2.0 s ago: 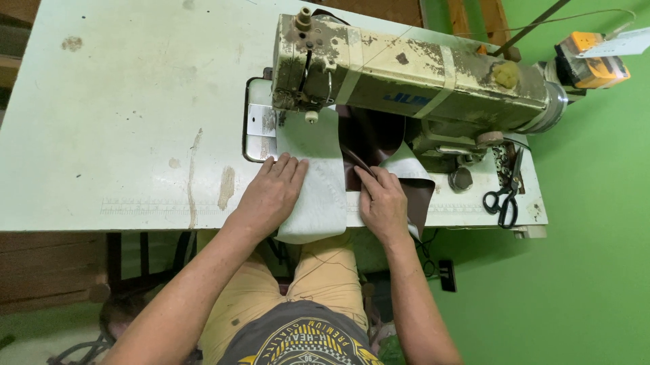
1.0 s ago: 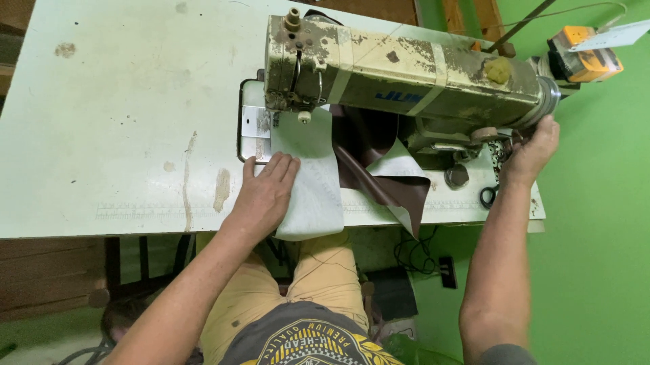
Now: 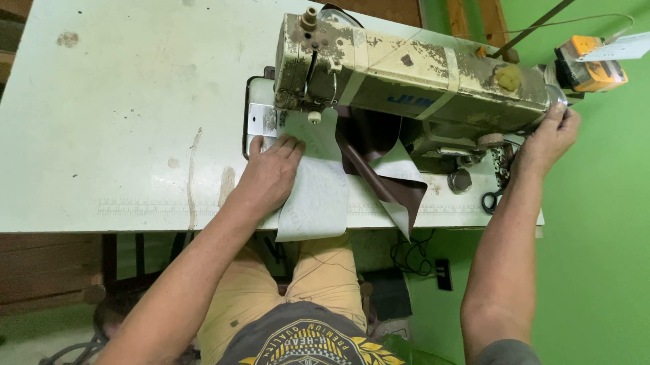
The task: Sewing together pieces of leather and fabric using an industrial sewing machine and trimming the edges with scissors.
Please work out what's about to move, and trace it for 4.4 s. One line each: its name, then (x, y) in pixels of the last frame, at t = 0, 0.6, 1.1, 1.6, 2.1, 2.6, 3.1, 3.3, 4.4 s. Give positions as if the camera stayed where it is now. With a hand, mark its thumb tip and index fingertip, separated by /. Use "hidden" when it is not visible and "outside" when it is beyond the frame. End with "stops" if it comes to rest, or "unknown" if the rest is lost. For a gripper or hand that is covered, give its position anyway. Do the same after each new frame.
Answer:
left hand: (283, 163)/(301, 143) (285, 163)/(303, 140) (281, 163)/(301, 138) (293, 161)/(304, 150) (297, 167)/(306, 148) (305, 181)/(313, 156) (282, 187)/(306, 168) (283, 185)/(303, 170) (288, 185)/(304, 176)
right hand: (562, 106)/(552, 115) (560, 116)/(548, 119) (556, 117)/(544, 125) (346, 198)/(336, 188) (345, 169)/(349, 170) (320, 196)/(320, 199) (322, 192)/(315, 189) (333, 197)/(325, 190) (332, 116)/(333, 108)

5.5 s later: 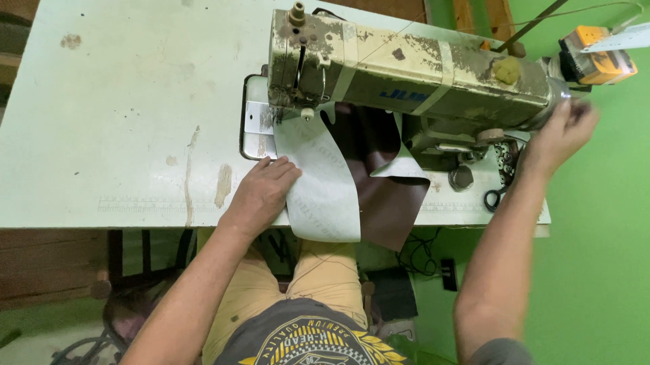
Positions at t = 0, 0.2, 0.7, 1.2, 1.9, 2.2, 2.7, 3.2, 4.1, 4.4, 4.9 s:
brown leather and white fabric workpiece: (343, 167) (344, 167) (343, 166) (342, 163) (342, 160) (342, 160) (340, 158) stops
left hand: (282, 183)/(299, 172) (278, 180)/(298, 170) (274, 173)/(295, 163) (296, 166)/(296, 152) (280, 158)/(298, 148) (282, 167)/(295, 154) (276, 160)/(291, 153) (275, 152)/(288, 142) (291, 179)/(302, 156) stops
right hand: (567, 103)/(569, 105) (552, 124)/(547, 114) (555, 117)/(550, 111) (555, 117)/(553, 106) (552, 119)/(546, 110) (553, 117)/(545, 110) (561, 109)/(564, 100) (556, 112)/(558, 101) (541, 127)/(535, 123) (543, 124)/(541, 115) (563, 92)/(555, 96)

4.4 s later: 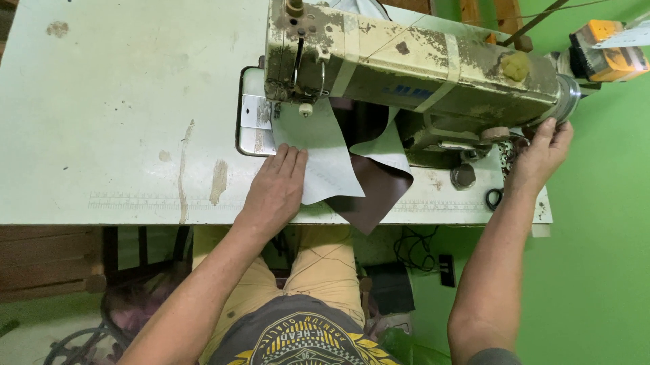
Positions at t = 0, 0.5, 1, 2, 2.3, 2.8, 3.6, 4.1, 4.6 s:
brown leather and white fabric workpiece: (340, 150) (340, 149) (338, 148) (337, 147) (337, 147) (332, 155) stops
left hand: (290, 176)/(304, 151) (288, 179)/(301, 152) (284, 178)/(300, 149) (272, 167)/(296, 139) (282, 167)/(299, 149) (303, 180)/(311, 158) (320, 197)/(315, 168) (286, 190)/(310, 174) (287, 185)/(304, 178)
right hand: (551, 122)/(549, 113) (573, 89)/(564, 93) (567, 109)/(552, 114) (554, 120)/(550, 129) (461, 159)/(478, 155) (358, 221)/(354, 196) (347, 228)/(342, 213) (355, 226)/(354, 209) (466, 170)/(474, 162)

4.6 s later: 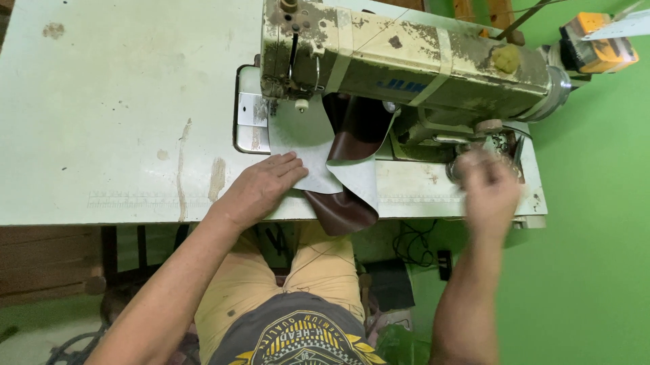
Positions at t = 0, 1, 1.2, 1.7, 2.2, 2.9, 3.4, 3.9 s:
brown leather and white fabric workpiece: (328, 152) (328, 148) (329, 145) (328, 140) stops
left hand: (286, 180)/(303, 173) (285, 180)/(308, 159) (287, 172)/(305, 155) (279, 157)/(302, 148) (273, 150)/(298, 141) (306, 149)/(304, 151) (301, 157)/(302, 153) (310, 160)/(310, 149)
right hand: (462, 160)/(470, 152) (568, 88)/(557, 94) (564, 93)/(557, 93) (562, 98)/(552, 98) (560, 97)/(561, 93) (335, 210)/(333, 193) (347, 197)/(344, 191) (349, 198)/(344, 191)

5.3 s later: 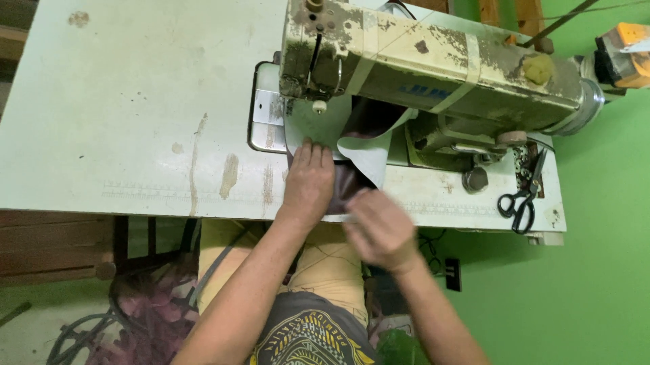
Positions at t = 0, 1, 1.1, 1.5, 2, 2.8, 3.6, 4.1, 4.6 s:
brown leather and white fabric workpiece: (338, 142) (335, 139) (336, 138) (333, 135) (332, 133) (331, 133) (333, 132) (331, 130) (336, 133)
left hand: (324, 162)/(326, 151) (317, 163)/(323, 149) (315, 159)/(321, 150) (319, 154)/(317, 144) (320, 160)/(325, 152) (319, 158)/(326, 147) (324, 167)/(323, 160) (321, 164)/(318, 158) (312, 142)/(314, 155)
right hand: (345, 222)/(346, 207) (589, 120)/(569, 122) (592, 116)/(574, 127) (585, 120)/(568, 125) (580, 122)/(562, 128) (537, 170)/(551, 163) (336, 162)/(325, 135) (338, 149)/(336, 145) (344, 168)/(336, 162)

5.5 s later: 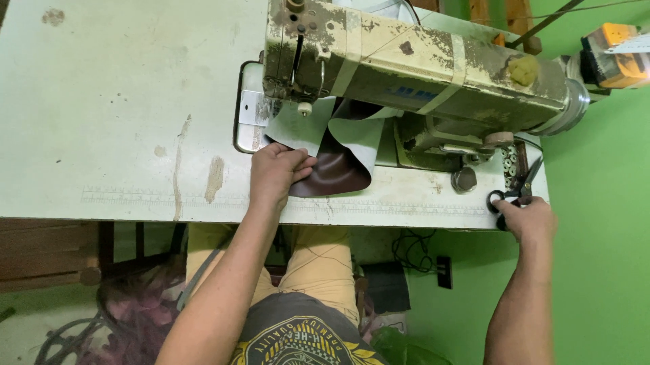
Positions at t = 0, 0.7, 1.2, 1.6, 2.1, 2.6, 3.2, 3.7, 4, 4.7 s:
black-handled scissors: (521, 193) (478, 252) (376, 179) (364, 169) (364, 167) (345, 161) (339, 157) (332, 155) (325, 159) (304, 173)
left hand: (306, 151)/(303, 152) (314, 154)/(308, 157) (309, 156)/(287, 143) (310, 157)/(282, 142) (310, 158)/(290, 151) (310, 158)/(291, 151) (314, 161)/(296, 155) (314, 166)/(298, 158) (315, 170)/(299, 162) (302, 181)/(289, 170)
right hand: (495, 199)/(517, 207) (489, 286)/(474, 237) (406, 194)/(397, 183) (391, 183)/(384, 172) (393, 185)/(384, 170) (376, 177)/(367, 164) (369, 175)/(360, 160) (362, 173)/(355, 158) (356, 174)/(350, 161) (327, 189)/(328, 178)

